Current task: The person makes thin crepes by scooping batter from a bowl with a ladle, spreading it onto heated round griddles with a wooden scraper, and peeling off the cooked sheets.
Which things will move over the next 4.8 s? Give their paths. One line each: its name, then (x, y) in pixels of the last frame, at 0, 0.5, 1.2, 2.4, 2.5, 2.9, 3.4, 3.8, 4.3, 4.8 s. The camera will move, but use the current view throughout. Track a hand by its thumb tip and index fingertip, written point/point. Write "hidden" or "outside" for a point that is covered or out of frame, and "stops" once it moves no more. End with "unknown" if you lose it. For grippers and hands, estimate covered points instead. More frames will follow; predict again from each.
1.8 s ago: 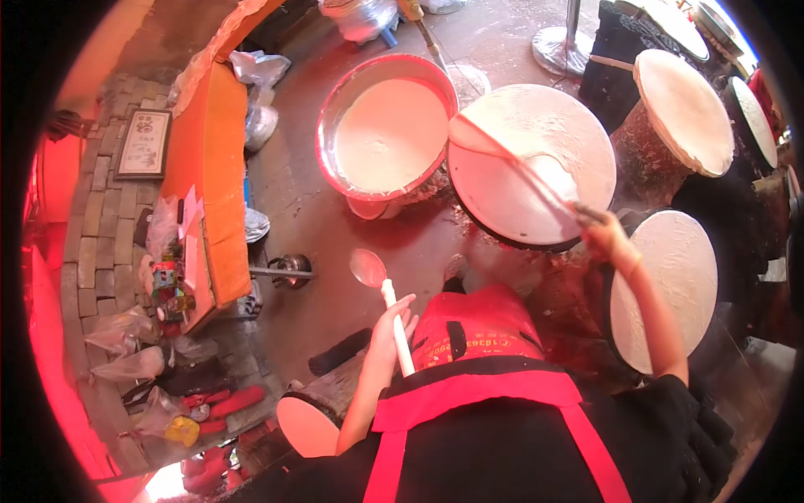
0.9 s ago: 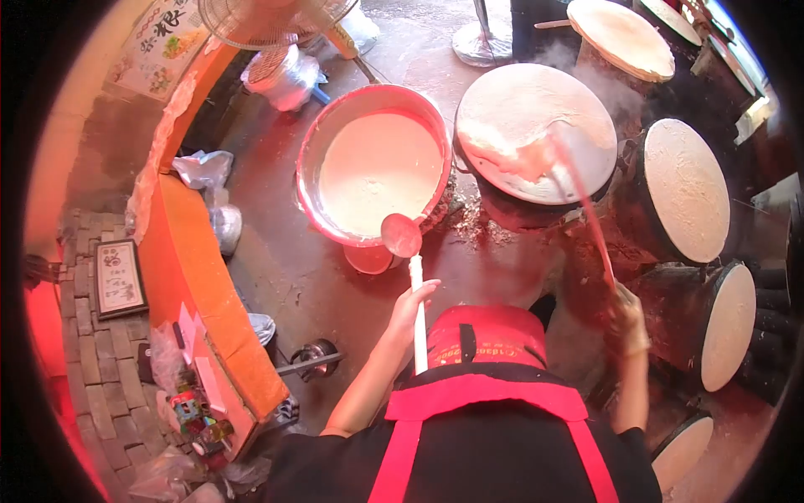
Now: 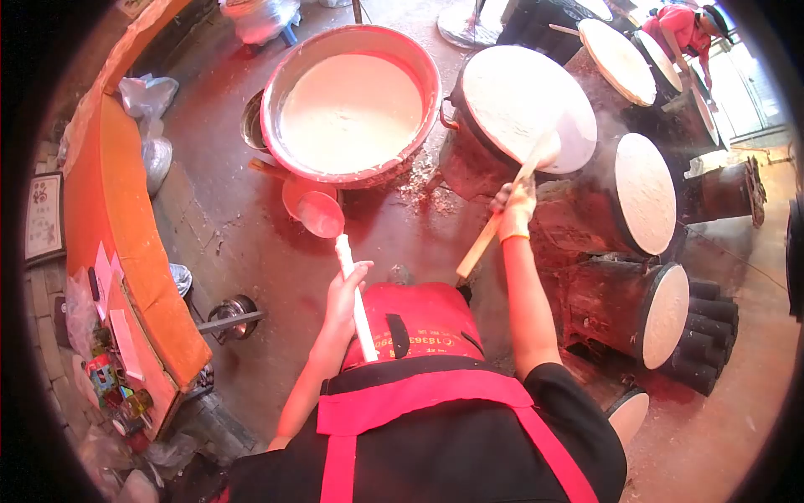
metal ladle with white handle: (343, 251) (412, 240) (521, 221) (517, 183) (512, 173) (537, 142) (479, 154) (510, 199) (642, 199) (638, 166)
long wooden scraper: (509, 201) (557, 207) (589, 186) (584, 175) (571, 177) (549, 183) (532, 165) (557, 173) (636, 168) (679, 151)
left hand: (364, 266)/(369, 263) (433, 254)/(436, 250) (542, 239)/(535, 239) (524, 202)/(517, 207) (520, 186)/(514, 191) (546, 144)/(542, 138) (487, 163)/(486, 168) (507, 206)/(514, 210) (639, 203)/(645, 205) (640, 174)/(639, 176)
right hand: (527, 172)/(515, 173) (559, 205)/(552, 208) (603, 208)/(592, 203) (586, 178)/(586, 170) (578, 198)/(578, 187) (554, 206)/(551, 196) (546, 210)/(549, 198) (574, 223)/(578, 209) (640, 192)/(647, 176) (694, 169)/(693, 172)

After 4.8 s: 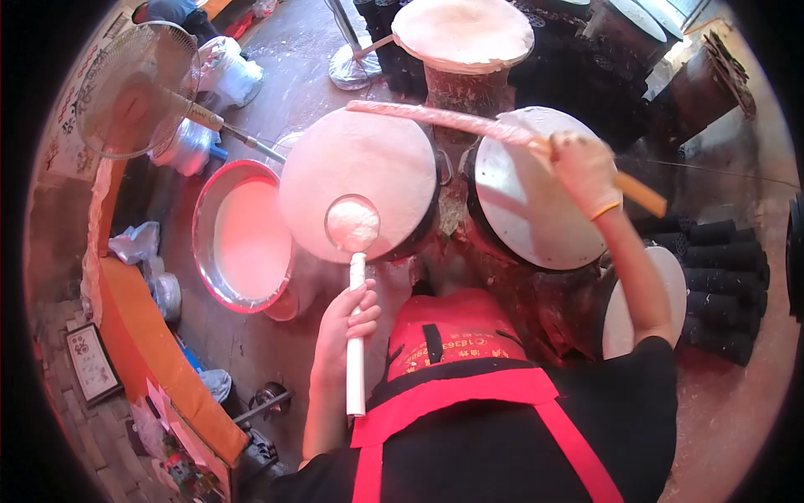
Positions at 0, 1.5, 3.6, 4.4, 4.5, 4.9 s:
metal ladle with white handle: (357, 274) (349, 173) (271, 197) (348, 302) (367, 335) (569, 461)
long wooden scraper: (515, 136) (342, 193) (288, 219) (347, 327) (370, 357) (566, 460)
thin round cooked crepe: (559, 176) (548, 171) (454, 17) stops
left hand: (359, 286)/(369, 281) (347, 181)/(357, 182) (269, 208)/(283, 204) (337, 303)/(353, 313) (354, 329)/(376, 345) (567, 457)/(573, 463)
right hand: (557, 147)/(560, 150) (474, 155)/(506, 126) (497, 42)/(501, 42) (615, 362)/(608, 361) (608, 453)/(604, 448) outside

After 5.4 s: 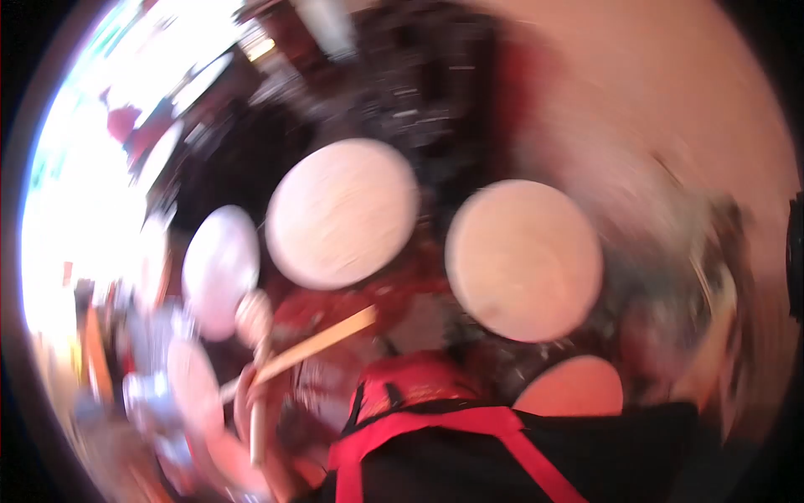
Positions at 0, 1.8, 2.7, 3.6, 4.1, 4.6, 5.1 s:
metal ladle with white handle: (260, 355) (150, 399) (230, 401) (223, 488) (231, 464) (166, 485) (163, 490)
long wooden scraper: (289, 358) (153, 412) (236, 408) (216, 449) (221, 452) (184, 462) (166, 454)
dark wiping rag: hidden (186, 344) (633, 256) hidden hidden hidden hidden
left hand: (251, 361)/(263, 355) (150, 402)/(154, 398) (223, 404)/(231, 398) (225, 490)/(225, 484) (229, 460)/(229, 457) (162, 488)/(166, 484) (159, 488)/(163, 486)
right hand: (710, 266)/(713, 263) (186, 327)/(186, 337) (648, 267)/(647, 261) (232, 450)/(217, 448) (231, 449)/(219, 447) (203, 450)/(186, 452) (182, 445)/(165, 443)

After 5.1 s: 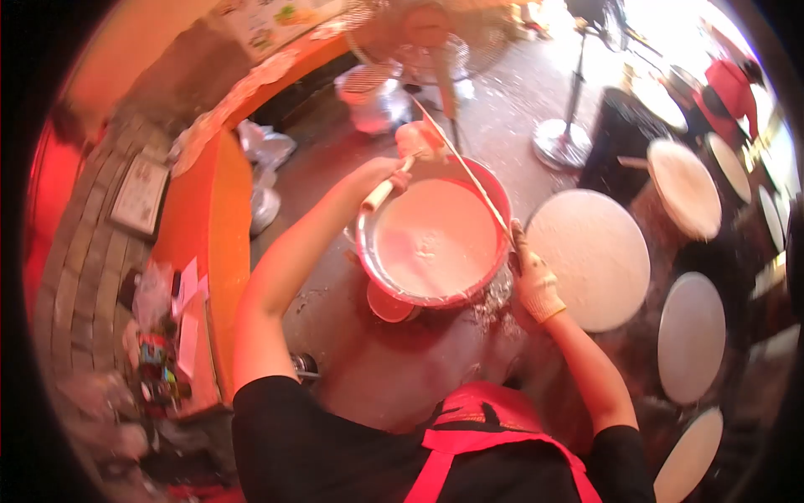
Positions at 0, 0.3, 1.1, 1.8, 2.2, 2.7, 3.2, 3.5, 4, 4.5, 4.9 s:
metal ladle with white handle: (404, 163) (571, 246) (728, 374) (718, 332) (669, 334) (642, 337) (646, 381) (646, 389) (636, 410) (646, 377) (585, 346)
long wooden scraper: (490, 207) (614, 298) (702, 418) (697, 397) (710, 369) (708, 366) (710, 374) (722, 377) (719, 362) (689, 404) (669, 342)
left hand: (407, 154)/(414, 169) (563, 240)/(564, 258) (723, 382)/(723, 373) (709, 358)/(703, 359) (664, 361)/(658, 361) (640, 361)/(635, 364) (648, 405)/(644, 398) (648, 412)/(644, 404) (637, 432)/(633, 423) (638, 405)/(637, 398) (574, 379)/(578, 362)
right hand: (516, 259)/(520, 226) (606, 370)/(623, 348) (687, 434)/(695, 428) (690, 397)/(696, 397) (706, 375)/(712, 370) (705, 375)/(708, 366) (708, 388)/(708, 378) (719, 386)/(721, 376) (718, 381)/(717, 368) (683, 433)/(684, 421) (661, 350)/(666, 342)

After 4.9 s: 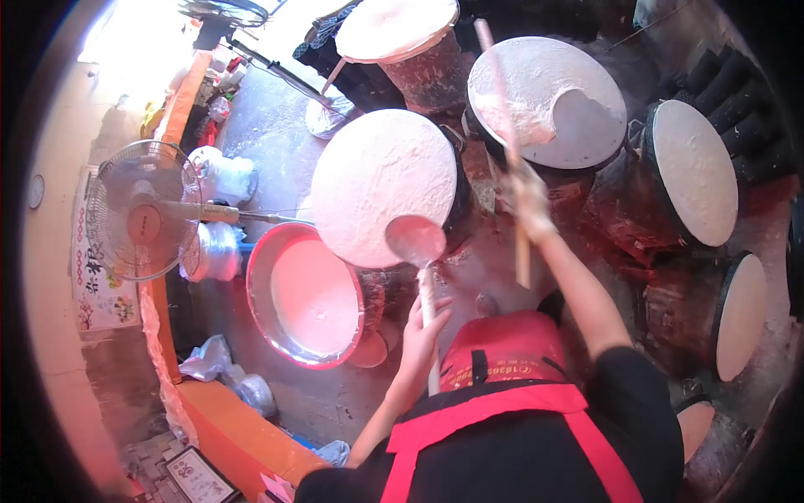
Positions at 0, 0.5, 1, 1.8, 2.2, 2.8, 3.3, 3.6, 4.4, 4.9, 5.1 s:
metal ladle with white handle: (425, 279) (409, 314) (462, 302) (556, 255) (554, 237) (576, 229) (589, 176) (571, 213) (701, 340) (750, 389) (753, 385)
long wooden scraper: (511, 151) (523, 187) (538, 196) (630, 148) (613, 174) (628, 157) (620, 199) (629, 192) (725, 358) (736, 384) (742, 398)
left hand: (448, 314)/(440, 293) (430, 346)/(416, 320) (483, 334)/(481, 317) (581, 280)/(576, 279) (567, 256)/(563, 261) (587, 241)/(585, 244) (592, 164)/(590, 166) (574, 213)/(579, 219) (692, 342)/(692, 350) (747, 388)/(744, 395) (751, 384)/(747, 389)
right hand: (511, 169)/(511, 154) (522, 192)/(523, 184) (540, 212)/(542, 197) (636, 168)/(629, 149) (618, 187)/(613, 164) (639, 178)/(634, 160) (626, 214)/(619, 194) (638, 202)/(633, 189) (696, 390)/(697, 394) (727, 387)/(730, 400) (727, 408)/(724, 413)

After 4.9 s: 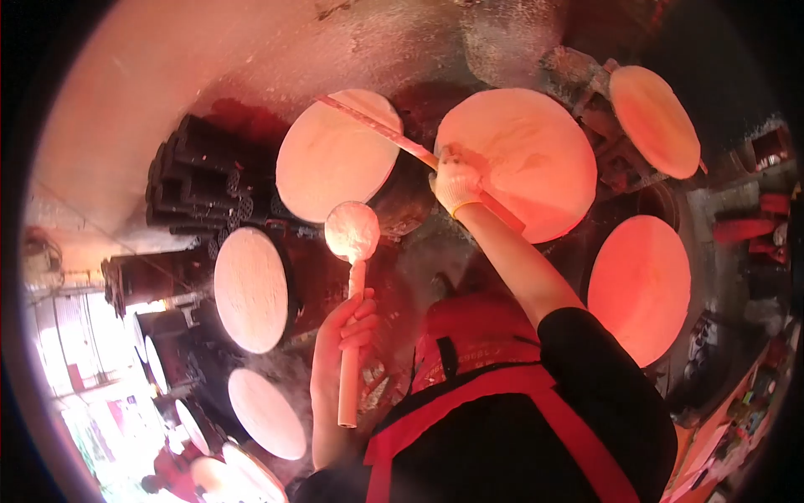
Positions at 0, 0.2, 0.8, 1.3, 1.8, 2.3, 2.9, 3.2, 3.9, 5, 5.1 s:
metal ladle with white handle: (356, 277) (359, 241) (457, 161) (572, 158) (567, 164) (520, 102) (379, 241) (385, 277) (414, 324) (381, 307) (356, 310)
long wooden scraper: (425, 155) (432, 136) (752, 144) (702, 175) (656, 189) (556, 215) (516, 189) (576, 221) (559, 173) (523, 270) (517, 291)
thin round cooked crepe: (518, 163) (522, 162) (683, 91) (659, 121) stops
left hand: (355, 296)/(367, 290) (357, 261)/(368, 257) (450, 173)/(464, 173) (568, 179)/(577, 179) (563, 175)/(563, 167) (513, 126)/(514, 114) (379, 250)/(392, 271) (392, 281)/(406, 291) (421, 324)/(436, 327) (386, 315)/(398, 326) (364, 320)/(374, 330)
right hand: (436, 171)/(450, 145) (456, 163)/(467, 160) (749, 113)/(747, 123) (692, 166)/(690, 170) (657, 215)/(644, 209) (547, 224)/(561, 211) (512, 183)/(517, 171) (570, 227)/(576, 214) (573, 192)/(564, 178) (546, 320)/(546, 301) (523, 332)/(531, 312)

